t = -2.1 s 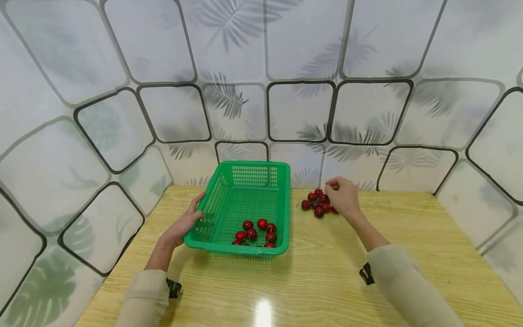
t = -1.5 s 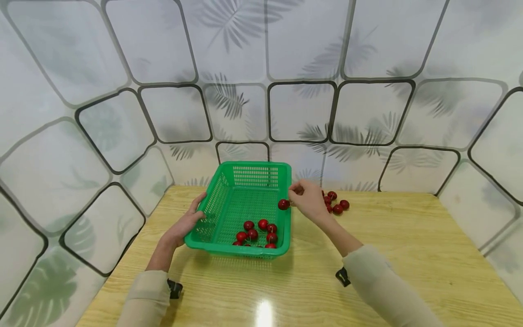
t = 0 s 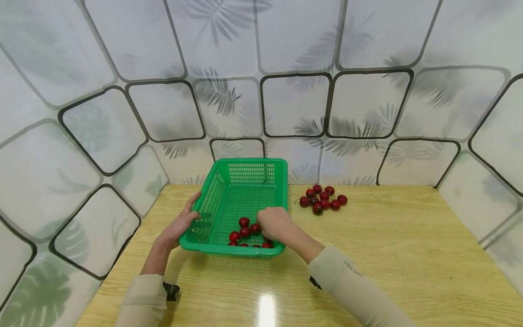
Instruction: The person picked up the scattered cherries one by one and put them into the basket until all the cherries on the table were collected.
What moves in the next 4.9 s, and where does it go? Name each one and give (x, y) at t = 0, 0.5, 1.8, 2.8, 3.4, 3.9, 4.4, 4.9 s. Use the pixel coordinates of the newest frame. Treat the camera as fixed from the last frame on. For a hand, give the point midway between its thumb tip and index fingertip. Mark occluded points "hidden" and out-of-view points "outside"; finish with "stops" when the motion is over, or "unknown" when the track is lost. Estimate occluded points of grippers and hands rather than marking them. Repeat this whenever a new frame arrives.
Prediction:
red cherry: (324, 204) (324, 204) (324, 204) (327, 214) (324, 213) (322, 204) (293, 193) (251, 209)
right hand: (269, 225) (257, 219) (327, 204) (334, 216) (334, 219) (330, 208) (303, 201) (265, 210)

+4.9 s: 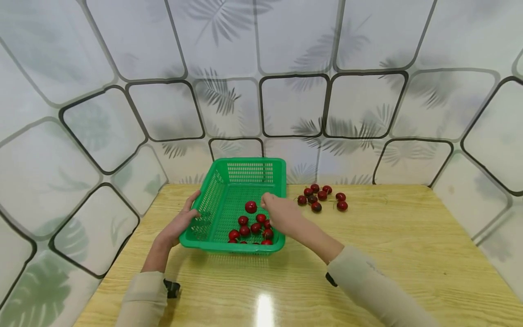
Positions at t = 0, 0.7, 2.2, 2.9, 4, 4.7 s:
red cherry: (251, 207) (235, 227) stops
red cherry: (302, 200) (302, 200) (302, 200) hidden hidden (267, 197)
right hand: (264, 208) (248, 226) unknown

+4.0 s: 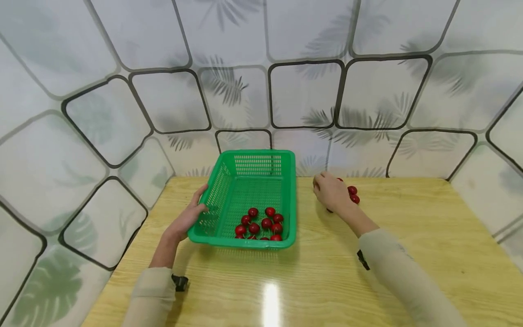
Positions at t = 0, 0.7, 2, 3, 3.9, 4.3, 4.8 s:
red cherry: hidden (276, 191) hidden (280, 204) stops
right hand: (314, 186) (278, 182) (278, 202) (281, 184) (344, 194) stops

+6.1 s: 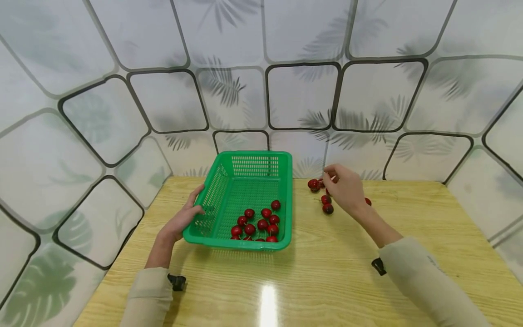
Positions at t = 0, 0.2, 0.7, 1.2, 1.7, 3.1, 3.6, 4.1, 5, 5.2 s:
red cherry: (313, 183) (296, 185) (255, 206) (233, 220) stops
red cherry: (367, 202) (367, 202) (367, 202) (367, 202) (367, 202) (367, 202) (368, 199) (360, 190) (254, 201) (243, 207)
right hand: (323, 174) (308, 175) (264, 199) (244, 224) (247, 225) (364, 189) (375, 214) (368, 201) (267, 204) (257, 209)

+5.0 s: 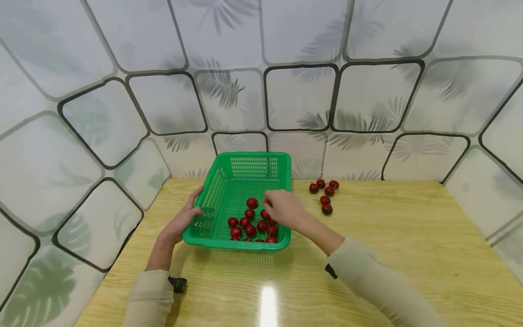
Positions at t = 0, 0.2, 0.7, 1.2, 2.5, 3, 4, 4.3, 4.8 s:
red cherry: (253, 203) (242, 209) (244, 212) stops
dark red cherry: (327, 209) (327, 209) (327, 209) (327, 209) hidden hidden (339, 206) hidden hidden
right hand: (266, 206) (256, 210) (252, 215) (254, 218) (315, 196) (317, 207) (320, 213) (322, 212) (310, 196)

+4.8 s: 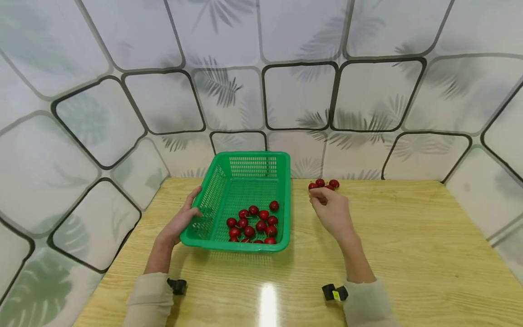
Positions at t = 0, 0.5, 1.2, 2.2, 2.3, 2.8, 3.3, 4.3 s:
right hand: (309, 196) (261, 215) (256, 223) (246, 220) (245, 217) (280, 186) (329, 183) (335, 188)

